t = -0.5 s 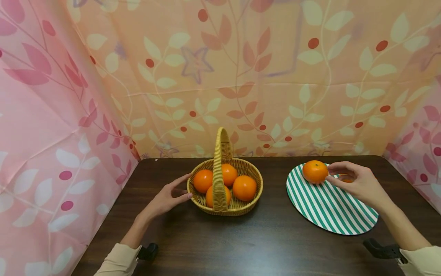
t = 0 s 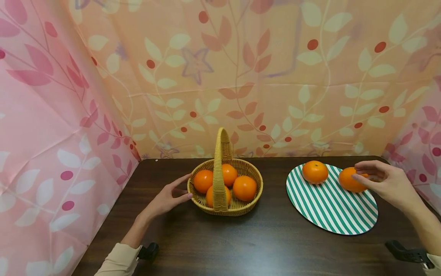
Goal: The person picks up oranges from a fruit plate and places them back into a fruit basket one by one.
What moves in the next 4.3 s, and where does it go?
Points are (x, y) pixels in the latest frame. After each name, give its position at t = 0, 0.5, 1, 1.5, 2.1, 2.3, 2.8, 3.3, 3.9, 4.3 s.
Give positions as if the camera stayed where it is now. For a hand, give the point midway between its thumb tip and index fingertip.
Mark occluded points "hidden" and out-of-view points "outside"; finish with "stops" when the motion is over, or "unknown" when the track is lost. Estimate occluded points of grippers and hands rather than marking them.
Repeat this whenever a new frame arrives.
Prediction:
orange: (354, 180) (354, 180) (354, 180) (356, 173) (328, 155) (314, 153) (292, 155) (271, 158) (252, 161) (246, 164)
right hand: (357, 173) (365, 173) (361, 175) (361, 171) (332, 154) (319, 152) (296, 153) (274, 156) (255, 160) (249, 163)

